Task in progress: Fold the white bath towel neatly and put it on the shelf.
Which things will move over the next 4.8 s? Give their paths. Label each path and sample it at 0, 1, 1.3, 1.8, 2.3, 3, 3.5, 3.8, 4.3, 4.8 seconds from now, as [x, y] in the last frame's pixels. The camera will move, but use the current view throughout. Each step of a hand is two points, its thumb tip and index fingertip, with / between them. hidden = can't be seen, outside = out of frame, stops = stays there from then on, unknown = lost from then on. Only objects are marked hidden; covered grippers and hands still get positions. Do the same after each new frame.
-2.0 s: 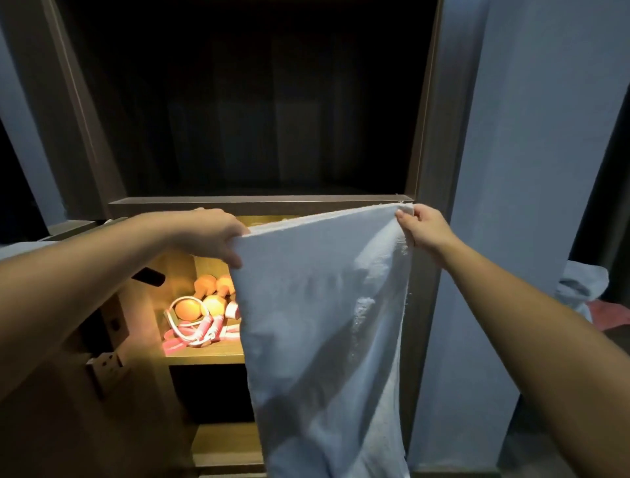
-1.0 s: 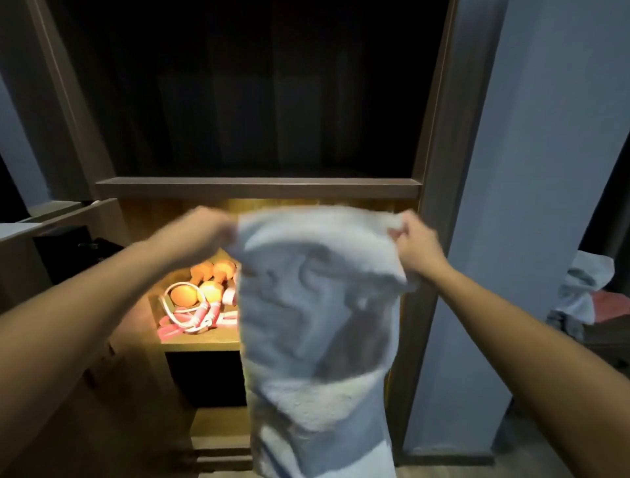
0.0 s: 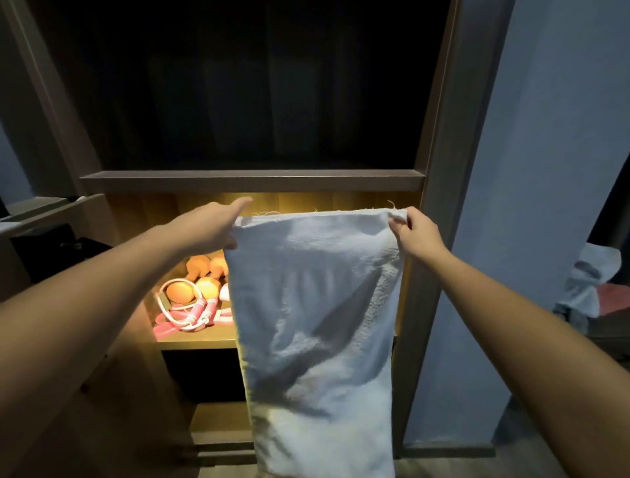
white bath towel: [319, 340] [328, 308] [324, 290] [325, 363] outside outside outside outside outside outside
left hand: [237, 247]/[249, 212] [237, 198]/[240, 196] [233, 178]/[238, 184] [213, 269]/[217, 282] outside outside [237, 426]/[234, 435] [252, 469]/outside outside outside
right hand: [390, 218]/[392, 224] [400, 182]/[401, 193] [405, 167]/[403, 176] [459, 262]/[443, 269] outside outside [430, 435]/[424, 449] [409, 474]/outside outside outside

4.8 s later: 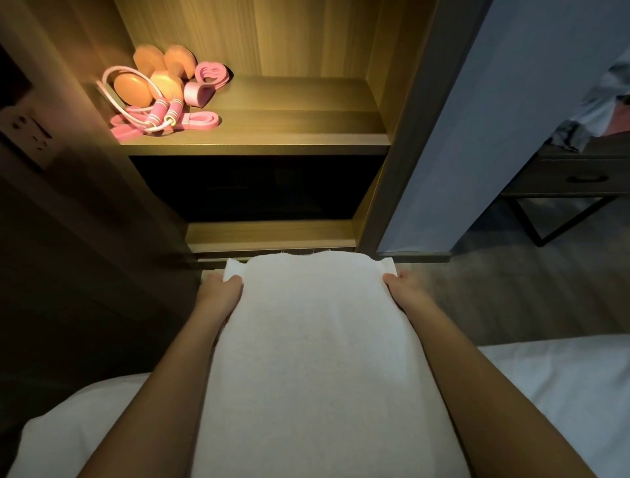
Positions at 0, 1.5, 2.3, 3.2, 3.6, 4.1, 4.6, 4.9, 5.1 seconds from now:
white bath towel: [320, 370] [318, 377] [318, 354] [314, 317] [311, 315] [314, 341] [316, 348] [314, 361] [318, 360]
left hand: [236, 280]/[227, 279] [245, 277]/[247, 303] [229, 301]/[219, 327] [229, 317]/[220, 332] [218, 301]/[214, 309] [217, 344]/[213, 355] [219, 323]/[216, 341] [221, 324]/[219, 342] [228, 305]/[222, 327]
right hand: [387, 272]/[390, 275] [378, 273]/[375, 299] [389, 292]/[393, 316] [396, 302]/[400, 316] [399, 292]/[400, 305] [407, 324]/[407, 344] [403, 307]/[402, 325] [408, 300]/[402, 330] [391, 291]/[396, 312]

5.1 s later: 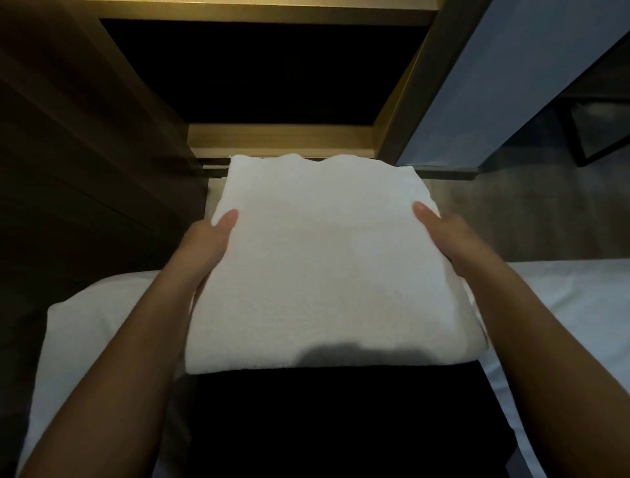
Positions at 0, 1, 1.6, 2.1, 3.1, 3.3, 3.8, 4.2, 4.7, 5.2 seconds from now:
white bath towel: [330, 266] [331, 277] [330, 276] [328, 273] [324, 252] [321, 254] [323, 263] [326, 259] [327, 262] [318, 229]
left hand: [233, 206]/[230, 230] [243, 164]/[243, 189] [323, 185]/[317, 160] [267, 195]/[239, 175] [219, 230]/[208, 219] [275, 241]/[260, 202] [268, 314]/[249, 250] [285, 344]/[289, 268] [217, 327]/[234, 292] [163, 185]/[186, 191]
right hand: [416, 199]/[416, 223] [405, 169]/[403, 189] [338, 187]/[348, 160] [373, 189]/[396, 167] [408, 216]/[427, 197] [362, 249]/[372, 204] [404, 318]/[409, 254] [383, 338]/[383, 264] [438, 317]/[433, 284] [493, 177]/[467, 182]

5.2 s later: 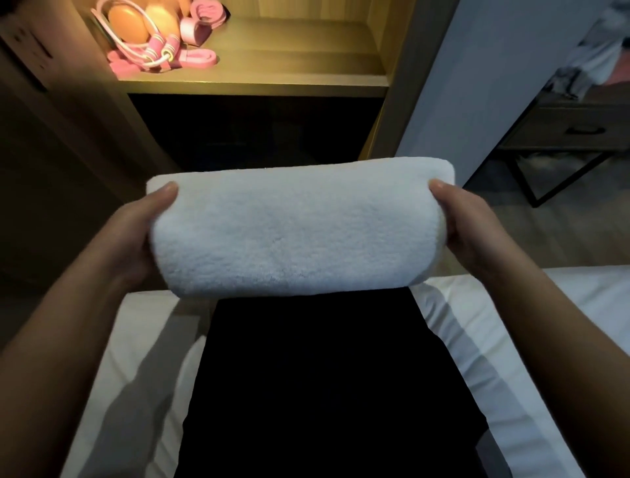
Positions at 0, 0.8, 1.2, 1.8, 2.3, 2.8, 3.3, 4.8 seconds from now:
white bath towel: [300, 229] [307, 248] [308, 243] [311, 239] [312, 240] [309, 238] [309, 232] [301, 228]
left hand: [180, 193]/[196, 201] [218, 216]/[211, 239] [225, 209]/[232, 236] [226, 208]/[195, 190] [299, 208]/[293, 189] [283, 216]/[267, 195] [299, 281]/[298, 211] [303, 260]/[301, 223]
right hand: [428, 185]/[413, 192] [393, 212]/[393, 228] [388, 204]/[389, 222] [390, 212]/[401, 202] [331, 214]/[333, 194] [349, 219]/[357, 201] [325, 279]/[324, 214] [378, 261]/[384, 224]

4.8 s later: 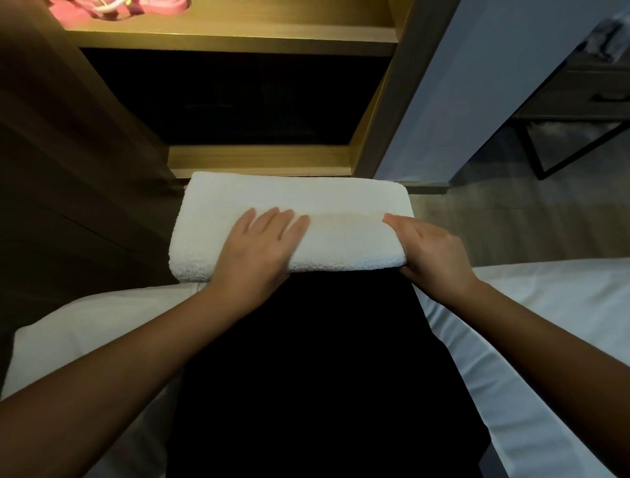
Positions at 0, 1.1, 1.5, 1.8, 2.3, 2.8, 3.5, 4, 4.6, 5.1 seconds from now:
white bath towel: [293, 225] [298, 223] [304, 226] [302, 227] [304, 231] [301, 228] [304, 235] [305, 248] [302, 250] [305, 245]
left hand: [296, 263]/[294, 221] [245, 254]/[239, 224] [210, 273]/[219, 228] [218, 285]/[218, 231] [290, 221]/[281, 187] [210, 186]/[218, 221] [205, 199]/[209, 218] [208, 196]/[197, 202] [280, 206]/[271, 191] [300, 230]/[291, 196]
right hand: [381, 262]/[388, 220] [319, 261]/[316, 227] [314, 264]/[317, 229] [319, 285]/[312, 228] [316, 221]/[325, 189] [379, 191]/[380, 221] [385, 202]/[386, 213] [385, 191]/[397, 207] [351, 203]/[355, 193] [323, 220]/[331, 191]

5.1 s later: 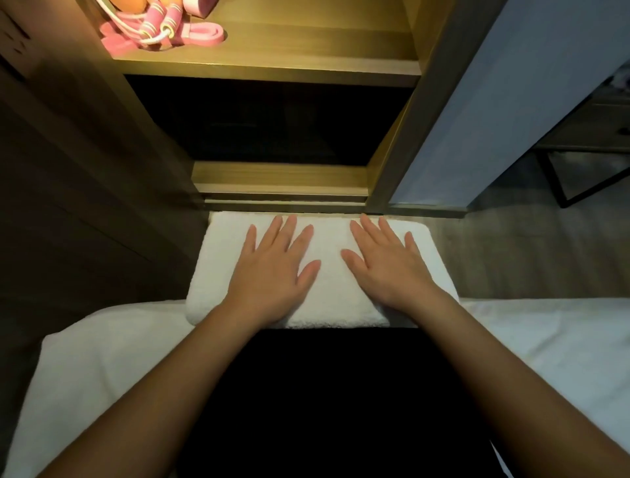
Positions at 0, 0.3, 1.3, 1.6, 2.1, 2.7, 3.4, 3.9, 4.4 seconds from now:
white bath towel: [323, 271] [321, 267] [321, 265] [320, 263] [313, 265] [309, 266] [314, 263] [317, 252] [322, 94]
left hand: [319, 257]/[311, 222] [324, 264]/[315, 225] [315, 299]/[325, 249] [329, 307]/[338, 254] [345, 301]/[357, 263] [285, 306]/[287, 263] [189, 282]/[198, 260] [213, 240]/[220, 245] [214, 84]/[209, 92]
right hand: [342, 247]/[350, 218] [339, 256]/[347, 221] [352, 323]/[347, 258] [362, 317]/[360, 267] [389, 304]/[397, 263] [385, 307]/[391, 262] [433, 261]/[425, 254] [427, 260]/[423, 261] [426, 96]/[424, 105]

